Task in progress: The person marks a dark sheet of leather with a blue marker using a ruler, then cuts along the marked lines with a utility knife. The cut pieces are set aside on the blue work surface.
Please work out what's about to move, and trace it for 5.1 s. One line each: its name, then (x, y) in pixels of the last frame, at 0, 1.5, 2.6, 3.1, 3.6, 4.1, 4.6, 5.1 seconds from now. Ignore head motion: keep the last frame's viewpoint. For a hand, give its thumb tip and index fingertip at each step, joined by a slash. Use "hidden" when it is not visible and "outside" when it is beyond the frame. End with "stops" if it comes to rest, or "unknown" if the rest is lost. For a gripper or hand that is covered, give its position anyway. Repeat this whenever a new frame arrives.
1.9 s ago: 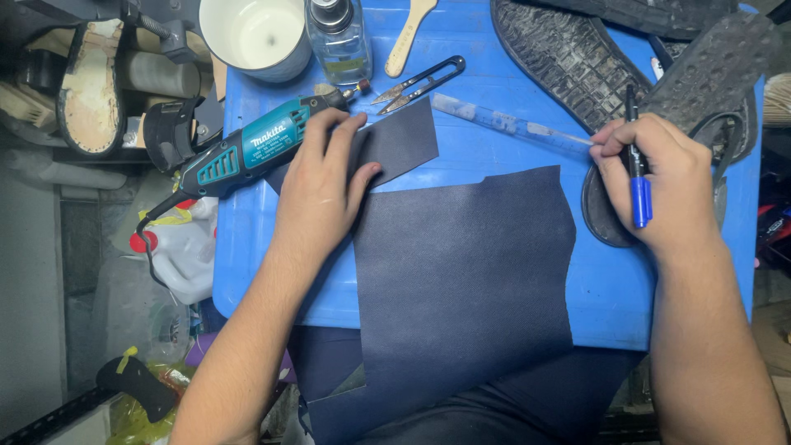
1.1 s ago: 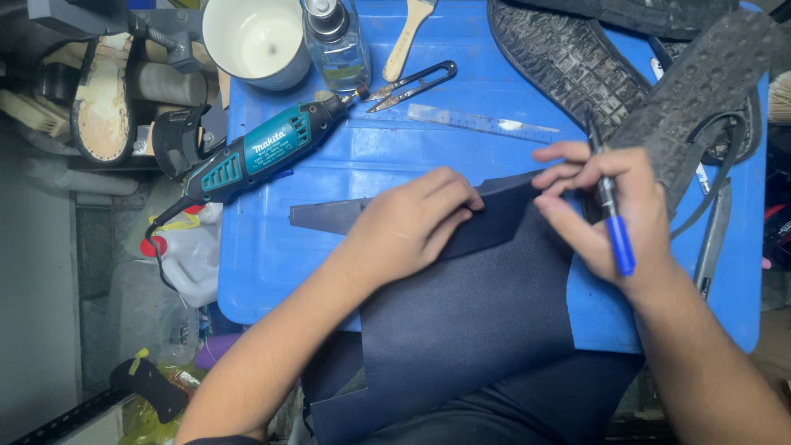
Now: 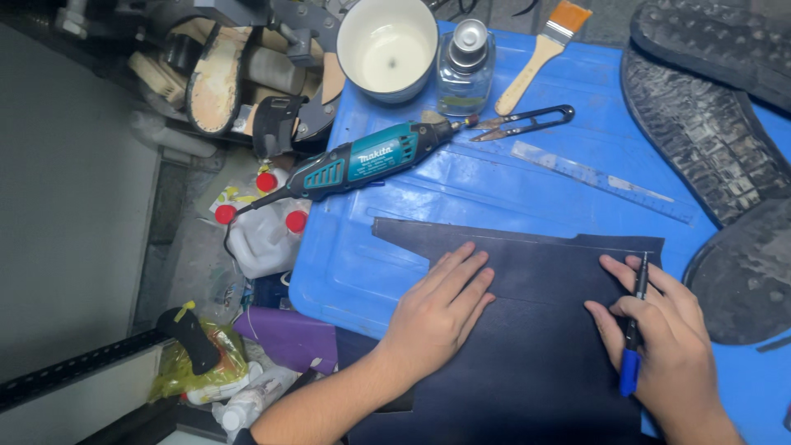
blue and black marker: (635, 325) (620, 329) (649, 328) (711, 381) (684, 351) (682, 349) (687, 350) (583, 332)
left hand: (492, 300)/(488, 273) (478, 297)/(516, 260) (487, 283)/(560, 276) (477, 288)/(582, 290) (487, 287)/(593, 295) (490, 285)/(595, 293) (491, 285)/(598, 292) (510, 268)/(543, 264)
right hand: (590, 309)/(620, 306) (586, 312)/(610, 312) (620, 311)/(628, 301) (665, 340)/(649, 314) (627, 327)/(623, 313) (628, 326)/(625, 312) (632, 325)/(627, 312) (535, 330)/(529, 314)

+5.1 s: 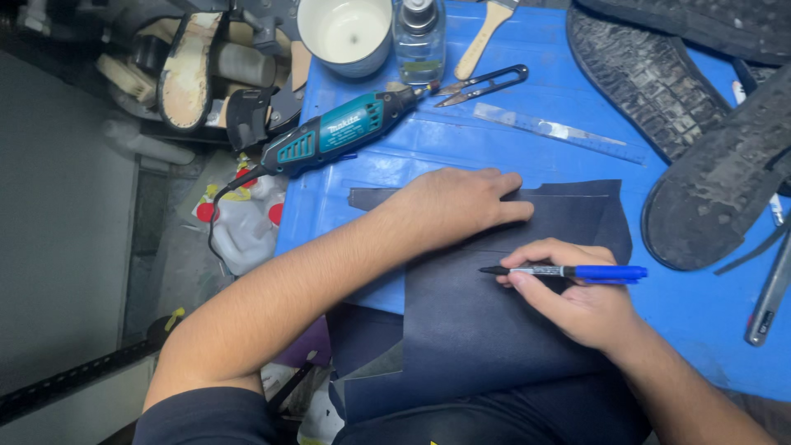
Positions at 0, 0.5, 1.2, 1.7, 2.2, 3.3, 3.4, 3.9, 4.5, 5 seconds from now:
blue and black marker: (564, 272) (499, 251) (495, 257) (493, 259) (494, 258) outside outside (770, 272) (639, 154) (596, 299)
clear plastic ruler: (559, 132) (559, 132) (559, 132) (559, 132) (559, 132) (559, 132) (559, 132) (559, 132) (548, 115) (591, 207)
small dark leather strip: (538, 222) (522, 218) (526, 217) (528, 218) (527, 217) (509, 171) (513, 167) (506, 167) stops
left hand: (491, 222)/(522, 215) (445, 249)/(464, 230) (448, 245)/(465, 230) (448, 247)/(465, 230) (451, 246)/(465, 231) (452, 165)/(464, 153) (461, 173)/(472, 160) (375, 133)/(374, 119) (396, 141)/(396, 128) (488, 285)/(498, 261)
right hand: (518, 276)/(512, 262) (461, 257)/(455, 243) (457, 261)/(451, 246) (457, 260)/(450, 247) (459, 260)/(451, 247) (760, 273)/outside (769, 269)/outside (707, 236)/(736, 232) (607, 142)/(614, 121) (522, 285)/(563, 253)

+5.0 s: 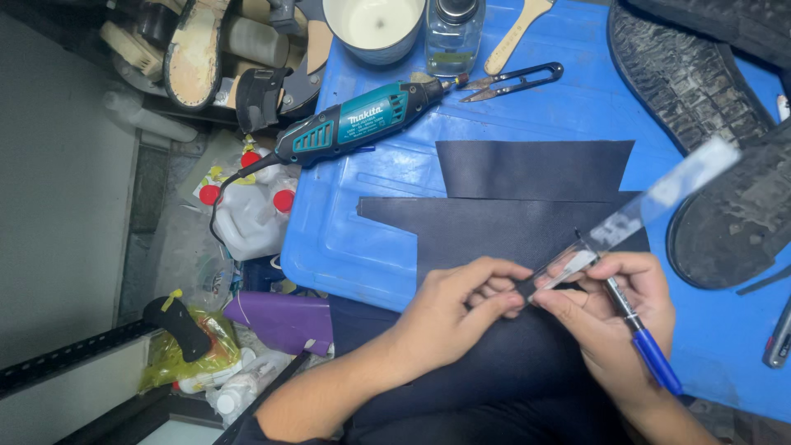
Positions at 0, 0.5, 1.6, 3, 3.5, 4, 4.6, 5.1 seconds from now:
blue and black marker: (630, 316) (625, 323) (658, 331) (651, 329) (647, 330) (643, 330) (572, 284) (490, 258)
clear plastic ruler: (628, 219) (514, 274) (530, 276) (527, 275) (524, 277) (520, 275) (512, 277) (526, 276)
left hand: (515, 296)/(525, 271) (447, 311)/(440, 277) (523, 376)/(487, 289) (527, 366)/(491, 283) (533, 366)/(512, 284) (543, 372)/(530, 287) (548, 369)/(527, 283) (547, 367)/(517, 294)
right hand: (550, 297)/(595, 265) (592, 285)/(610, 285) (613, 293)/(645, 298) (609, 291)/(638, 292) (605, 290)/(634, 295) (601, 291)/(628, 290) (533, 282)/(515, 258) (460, 270)/(456, 254)

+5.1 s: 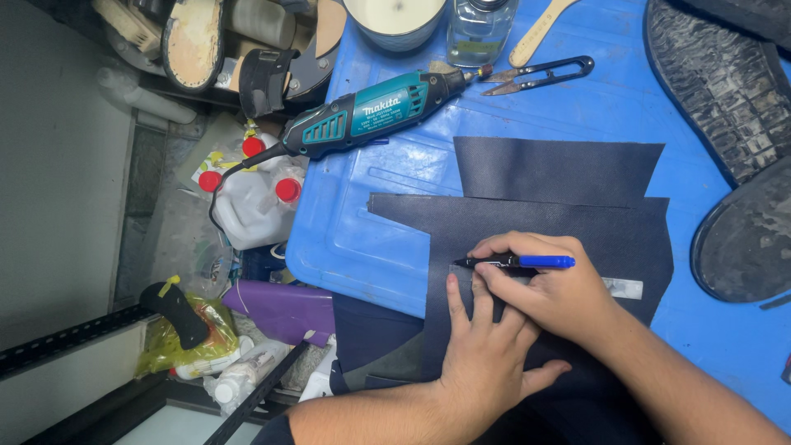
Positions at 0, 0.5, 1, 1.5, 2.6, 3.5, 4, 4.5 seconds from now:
blue and black marker: (514, 262) (541, 263) (568, 264) (618, 275) (664, 291) (706, 304) (684, 296) (646, 292)
clear plastic ruler: (546, 281) (549, 283) (550, 281) (575, 277) (608, 272) (627, 280) (617, 277) (608, 273)
left hand: (563, 374)/(536, 299) (560, 370)/(541, 293) (561, 370)/(547, 287) (563, 366)/(554, 282) (563, 363)/(580, 285) (572, 362)/(584, 284) stops
right hand: (483, 274)/(478, 256) (509, 275)/(505, 261) (534, 274)/(530, 259) (580, 281)/(578, 266) (621, 285)/(622, 272) (655, 292)/(657, 278) (639, 285)/(639, 271) (605, 286)/(604, 269)

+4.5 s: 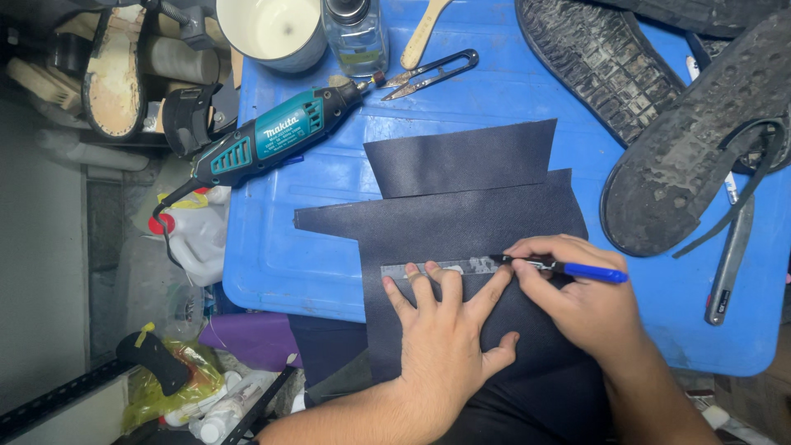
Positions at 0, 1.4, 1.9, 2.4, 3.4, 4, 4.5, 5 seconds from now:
blue and black marker: (559, 267) (638, 244) (675, 272) (663, 209) (687, 161) (677, 164) (694, 164) (658, 141)
clear plastic ruler: (470, 266) (432, 156) (487, 115) (452, 76) stops
small dark leather strip: (461, 159) (461, 159) (461, 159) (468, 155) (530, 125) (515, 131) (523, 121) (520, 106)
left hand: (513, 341)/(504, 267) (399, 162)/(383, 142) (444, 171)/(439, 136) (438, 164)/(433, 137) (415, 121)/(418, 95) (413, 118)/(406, 103) (417, 127)/(401, 86) (432, 128)/(422, 91)
right hand: (521, 267)/(519, 251) (612, 229)/(647, 202) (642, 238)/(678, 239) (660, 195)/(672, 161) (639, 127)/(683, 130) (626, 132)/(673, 131) (645, 122)/(690, 125) (619, 129)/(674, 106)

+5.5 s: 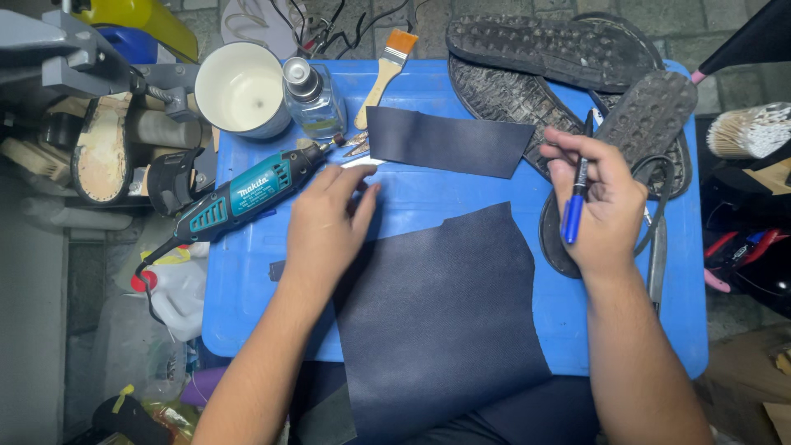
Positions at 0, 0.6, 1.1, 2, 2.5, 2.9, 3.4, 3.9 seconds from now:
blue and black marker: (578, 179) (513, 181) (519, 175) (561, 178) (533, 196) (512, 219) (498, 219) (473, 226)
clear plastic ruler: (368, 162) (368, 162) (381, 176) (336, 220) stops
small blue marker cap: hidden hidden hidden (255, 225) (273, 235) (289, 244) (436, 208) (448, 222)
left hand: (376, 190)/(371, 171) (322, 254)/(315, 235) (358, 198)/(362, 172) (209, 284)/(199, 267) (267, 257)/(262, 234) (296, 244)/(286, 234) (425, 210)/(431, 190) (440, 222)/(437, 211)
right hand: (555, 160)/(561, 136) (511, 187)/(504, 156) (509, 183)/(530, 163) (551, 189)/(564, 166) (516, 214)/(515, 196) (487, 238)/(484, 215) (484, 235)/(480, 213) (475, 238)/(470, 218)

